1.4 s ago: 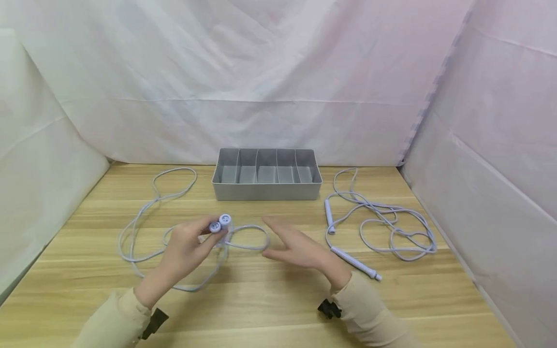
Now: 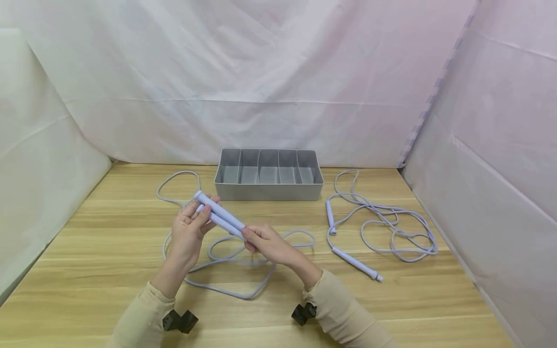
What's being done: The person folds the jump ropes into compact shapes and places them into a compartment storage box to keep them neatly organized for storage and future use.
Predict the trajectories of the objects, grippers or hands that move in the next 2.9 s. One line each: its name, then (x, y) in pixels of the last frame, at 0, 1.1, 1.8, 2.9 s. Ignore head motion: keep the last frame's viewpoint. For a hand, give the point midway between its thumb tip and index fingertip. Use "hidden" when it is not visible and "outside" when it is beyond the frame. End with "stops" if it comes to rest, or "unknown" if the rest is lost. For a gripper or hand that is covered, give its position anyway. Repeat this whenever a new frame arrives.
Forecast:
light blue jump rope: (223, 218) (235, 236) (239, 253) (188, 210)
left hand: (209, 202) (219, 235) (230, 279) (187, 244)
right hand: (244, 241) (261, 239) (256, 233) (261, 192)

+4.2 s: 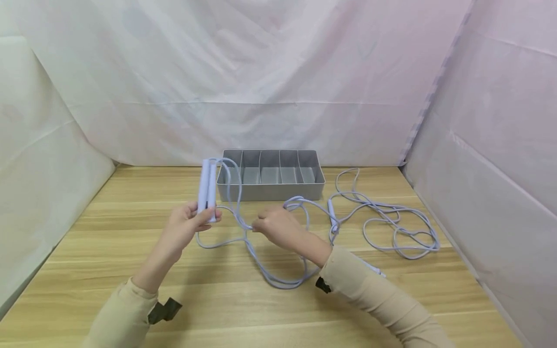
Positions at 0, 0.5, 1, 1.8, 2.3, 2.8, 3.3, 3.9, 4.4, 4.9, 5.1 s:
light blue jump rope: (208, 189) (240, 217) (243, 239) (232, 239) (234, 214) (234, 212) (221, 208) (191, 187) (172, 185) (172, 191) (168, 193)
left hand: (216, 210) (234, 238) (231, 258) (227, 251) (229, 237) (231, 233) (221, 227) (192, 211) (176, 205) (170, 213) (168, 217)
right hand: (254, 231) (249, 242) (243, 240) (236, 228) (230, 229) (226, 234) (235, 237) (257, 237) (257, 246) (261, 231) (270, 227)

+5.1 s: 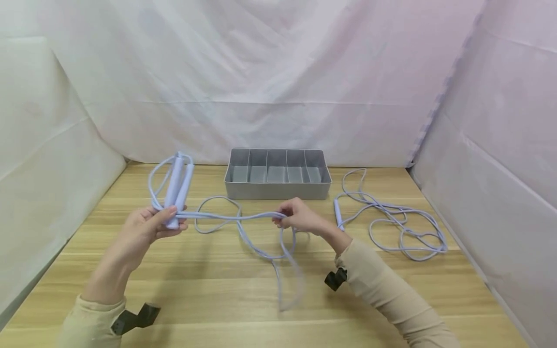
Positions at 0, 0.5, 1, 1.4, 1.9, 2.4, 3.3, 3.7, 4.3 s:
light blue jump rope: (178, 189) (201, 220) (212, 249) (233, 264) (240, 254) (226, 213) (224, 195) (231, 215) (236, 242)
left hand: (179, 213) (189, 240) (192, 269) (213, 282) (225, 267) (219, 229) (217, 213) (224, 232) (221, 268)
right hand: (277, 225) (285, 215) (282, 227) (273, 207) (254, 195) (244, 216) (250, 245) (251, 249) (258, 222)

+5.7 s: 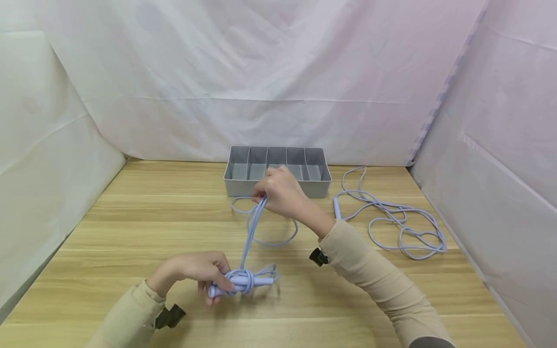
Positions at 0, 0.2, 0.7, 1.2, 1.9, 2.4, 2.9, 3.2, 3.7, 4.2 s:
light blue jump rope: (244, 280) (236, 269) (227, 225) (221, 201) (210, 192) (189, 187) (175, 186) (164, 186) (156, 187) (166, 189)
left hand: (227, 296) (224, 284) (219, 247) (220, 219) (210, 208) (190, 202) (173, 199) (165, 200) (156, 200) (169, 202)
right hand: (254, 199) (257, 199) (254, 213) (247, 237) (250, 232) (256, 226) (255, 224) (268, 232) (274, 230) (284, 233)

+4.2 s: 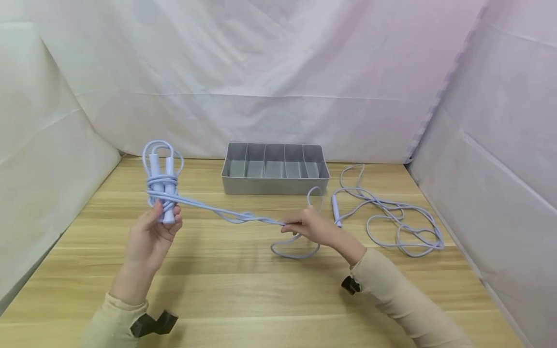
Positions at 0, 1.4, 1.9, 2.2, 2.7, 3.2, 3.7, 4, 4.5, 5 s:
light blue jump rope: (163, 188) (232, 237) (209, 187) (203, 183) (204, 186) (204, 185) (203, 186) (204, 188) (206, 191) (208, 193)
left hand: (166, 201) (221, 257) (205, 212) (203, 202) (206, 201) (210, 195) (207, 195) (209, 196) (211, 198) (212, 203)
right hand: (282, 231) (283, 202) (270, 211) (261, 232) (256, 251) (258, 252) (259, 234) (255, 240) (263, 247) (269, 246)

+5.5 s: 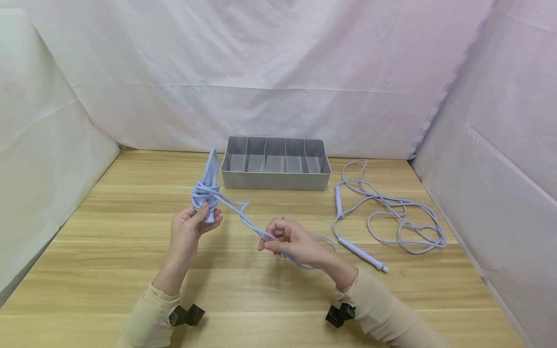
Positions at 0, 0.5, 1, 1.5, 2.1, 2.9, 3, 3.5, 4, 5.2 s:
light blue jump rope: (206, 194) (202, 197) (244, 260) (249, 265) (232, 208) (230, 194) (228, 191) (228, 189) (210, 181) (233, 192)
left hand: (211, 203) (202, 212) (230, 277) (233, 278) (228, 226) (227, 209) (228, 208) (228, 202) (213, 191) (234, 212)
right hand: (266, 245) (266, 246) (265, 236) (254, 221) (240, 213) (252, 213) (251, 210) (248, 225) (260, 251) (279, 259)

